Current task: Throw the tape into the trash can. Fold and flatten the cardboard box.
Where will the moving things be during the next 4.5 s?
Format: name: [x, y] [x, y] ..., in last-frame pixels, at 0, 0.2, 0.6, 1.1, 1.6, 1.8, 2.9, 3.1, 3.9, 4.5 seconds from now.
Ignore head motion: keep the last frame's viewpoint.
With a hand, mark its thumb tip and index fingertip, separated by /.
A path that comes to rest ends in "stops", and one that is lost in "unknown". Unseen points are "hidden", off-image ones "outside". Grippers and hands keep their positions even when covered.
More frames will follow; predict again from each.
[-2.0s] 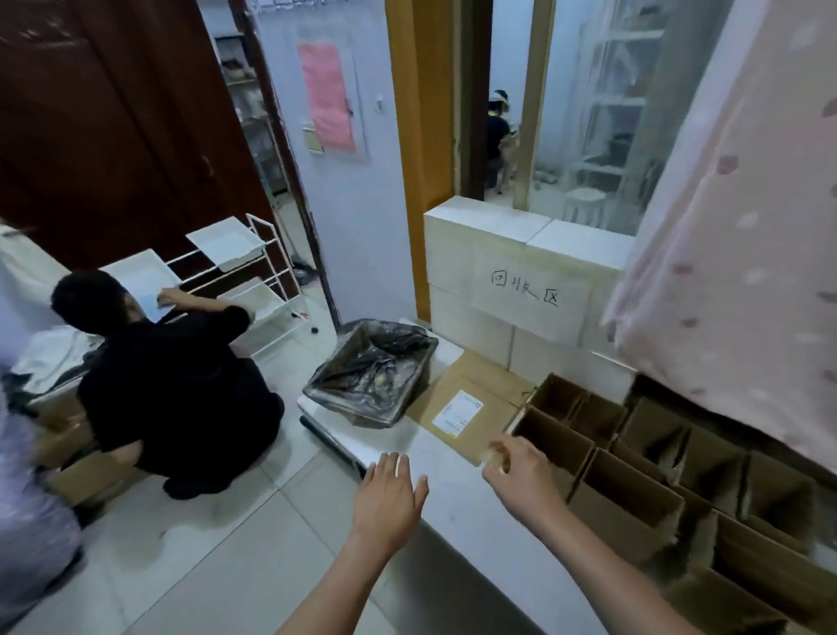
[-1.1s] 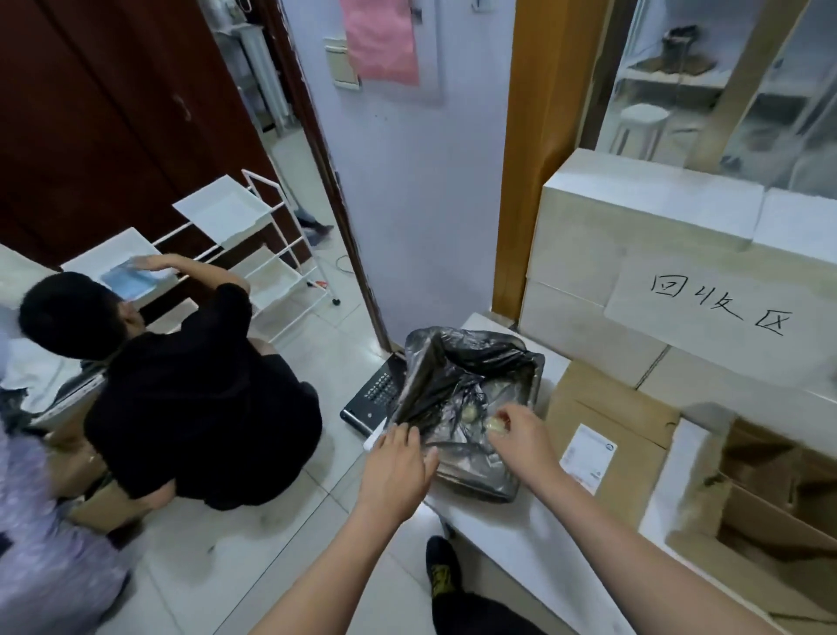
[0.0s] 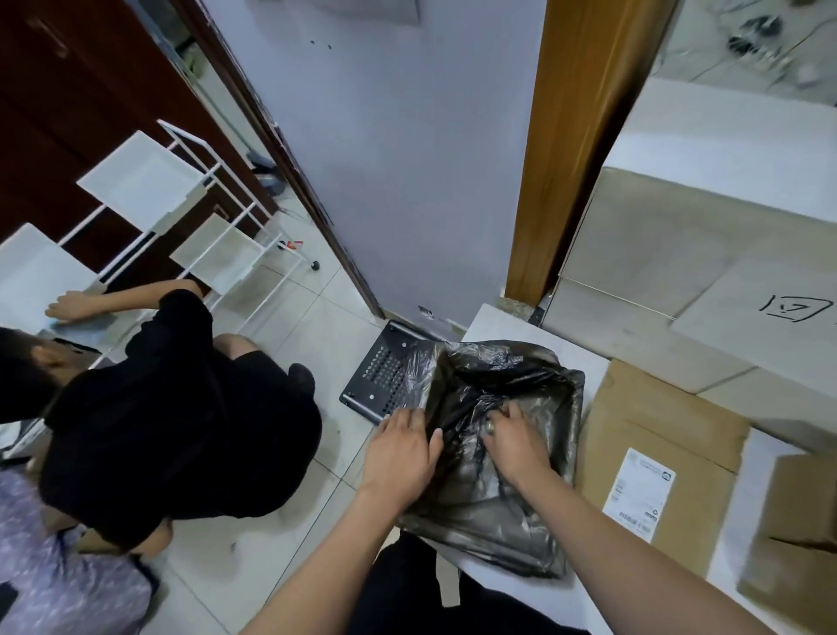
left hand: [437, 426]/[418, 414] [429, 438]/[410, 424] [435, 459]/[417, 438] [548, 605]/[528, 561] outside outside outside outside outside outside
right hand: [482, 429]/[489, 416] [481, 425]/[493, 404] [485, 458]/[507, 424] outside/[635, 620] outside outside outside outside outside outside

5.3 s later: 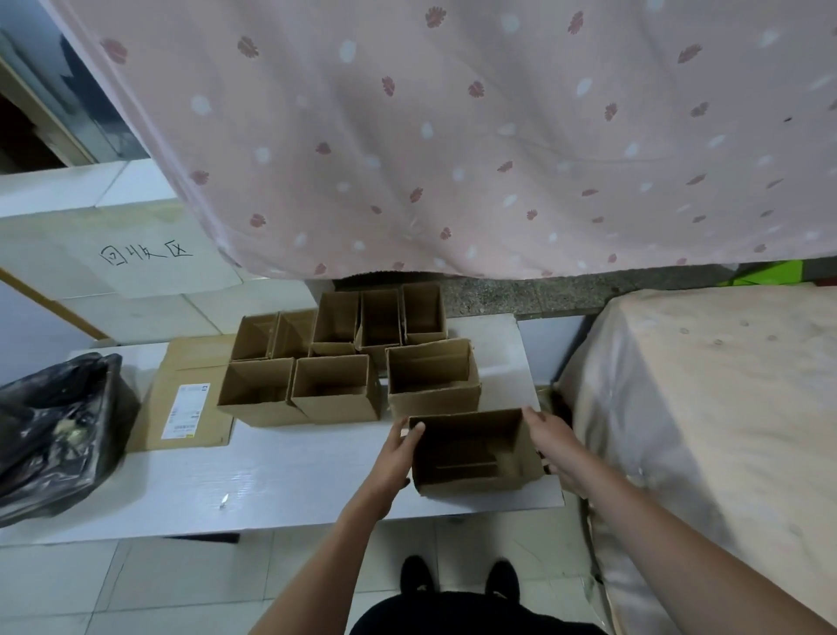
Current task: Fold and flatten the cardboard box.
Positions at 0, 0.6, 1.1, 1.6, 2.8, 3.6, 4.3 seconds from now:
brown cardboard box: [473, 452] [489, 482] [517, 475] [535, 447] [470, 450] [466, 456] [467, 445]
left hand: [423, 420]/[415, 411] [424, 431]/[427, 452] [455, 433]/[445, 440] [484, 455]/[460, 414] [418, 440]/[422, 440] [436, 444]/[423, 435] [410, 430]/[417, 439]
right hand: [523, 403]/[530, 414] [527, 416]/[530, 443] [548, 438]/[545, 456] [580, 465]/[570, 460] [512, 428]/[502, 436] [484, 445]/[513, 436] [524, 430]/[522, 412]

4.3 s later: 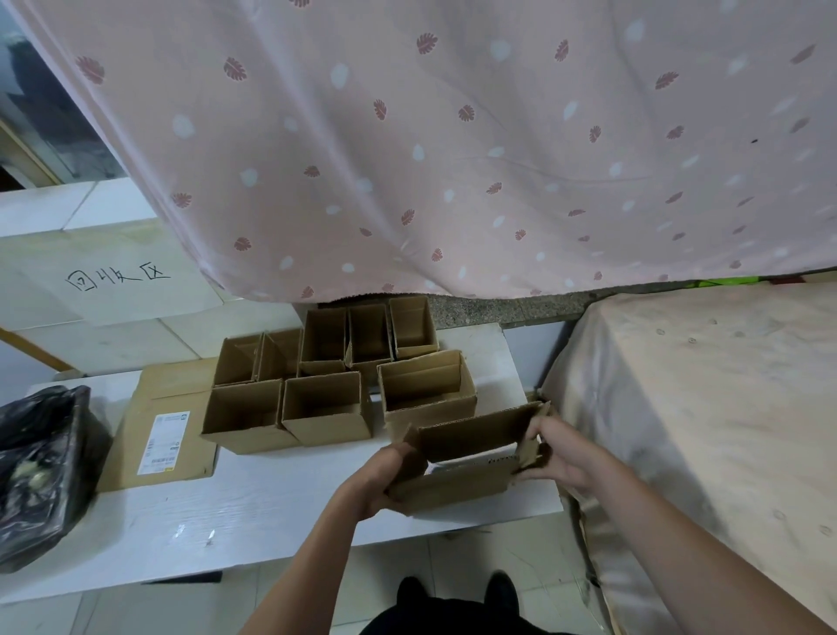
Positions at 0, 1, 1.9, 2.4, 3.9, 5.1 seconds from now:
brown cardboard box: [468, 458] [467, 474] [471, 465] [473, 467] [465, 516] [239, 594]
left hand: [412, 447]/[419, 456] [424, 538]/[446, 476] [461, 475]/[447, 445] [467, 474]/[447, 445] [480, 491]/[460, 474] outside
right hand: [526, 440]/[521, 421] [518, 480]/[548, 468] [476, 477]/[485, 443] [495, 465]/[523, 430] [522, 475]/[535, 478] [303, 518]/[305, 512]

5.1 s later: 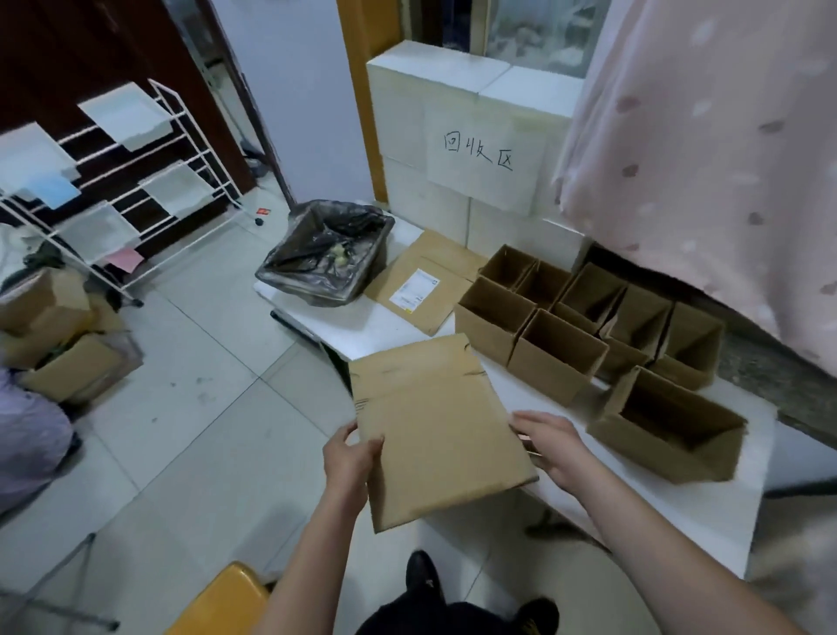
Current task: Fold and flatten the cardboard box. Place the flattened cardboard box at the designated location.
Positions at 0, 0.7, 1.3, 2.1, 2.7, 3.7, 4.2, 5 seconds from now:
brown cardboard box: [438, 427] [330, 350] [299, 263] [357, 223] [370, 235] [420, 255] [424, 267] [424, 273]
left hand: [382, 438]/[366, 422] [276, 366]/[262, 351] [249, 272]/[238, 259] [317, 216]/[315, 204] [343, 224]/[349, 213] [389, 250]/[398, 240] [394, 261]/[400, 253] [397, 275]/[411, 261]
right hand: [509, 418]/[510, 414] [373, 329]/[389, 322] [338, 250]/[352, 247] [393, 224]/[407, 227] [396, 238]/[414, 249] [441, 261]/[457, 263] [445, 278]/[459, 282] [434, 288]/[465, 284]

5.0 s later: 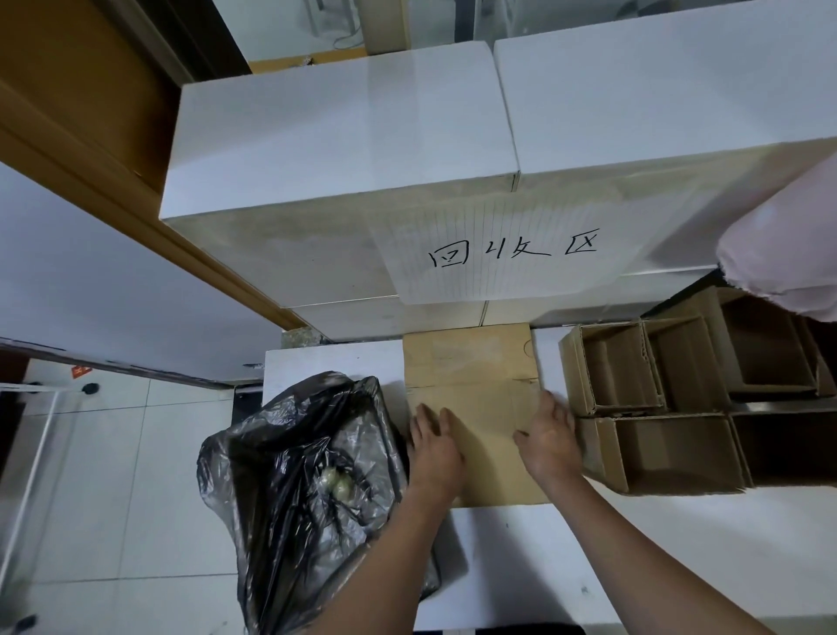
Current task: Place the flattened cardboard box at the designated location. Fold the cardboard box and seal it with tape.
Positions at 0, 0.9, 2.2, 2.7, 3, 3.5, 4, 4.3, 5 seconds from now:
left hand: [451, 450]/[440, 405] [468, 424]/[452, 390] [554, 561]/[517, 526] outside outside outside outside outside outside
right hand: [514, 432]/[545, 394] [480, 428]/[495, 388] [585, 563]/[612, 530] outside outside outside outside outside outside

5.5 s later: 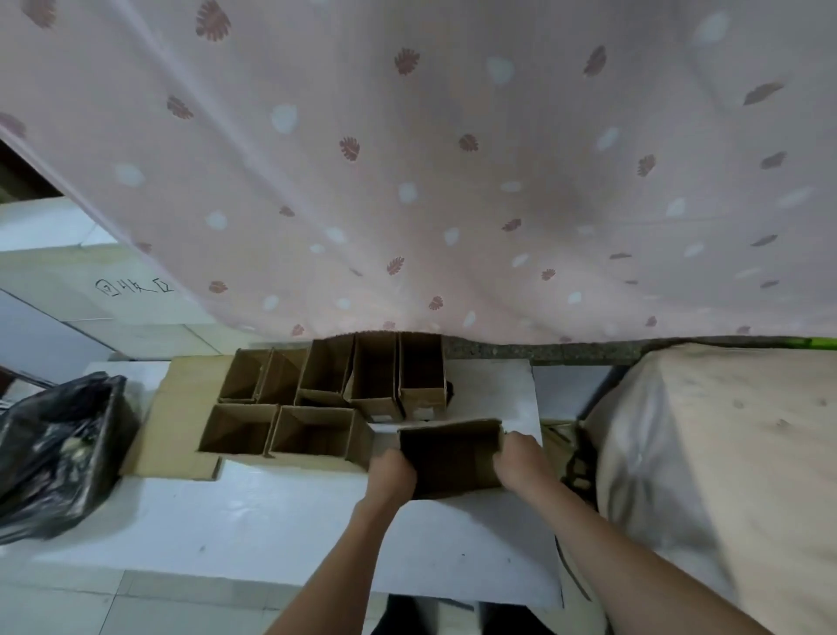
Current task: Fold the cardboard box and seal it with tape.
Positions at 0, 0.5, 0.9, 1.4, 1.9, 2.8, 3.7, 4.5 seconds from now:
brown cardboard box: [451, 458] [473, 481] [483, 485] [482, 462] [446, 496] [424, 502] stops
left hand: [398, 457]/[406, 470] [427, 471]/[423, 482] [413, 478]/[423, 499] [430, 472]/[422, 456] [434, 534]/[423, 439] [436, 539]/[406, 469] [437, 534]/[407, 475] [435, 531]/[403, 475]
right hand: [501, 449]/[502, 455] [525, 475]/[526, 489] [552, 497]/[549, 507] [538, 520]/[539, 494] [460, 530]/[481, 432] [422, 503]/[425, 474] [428, 481]/[425, 483] [431, 500]/[435, 469]

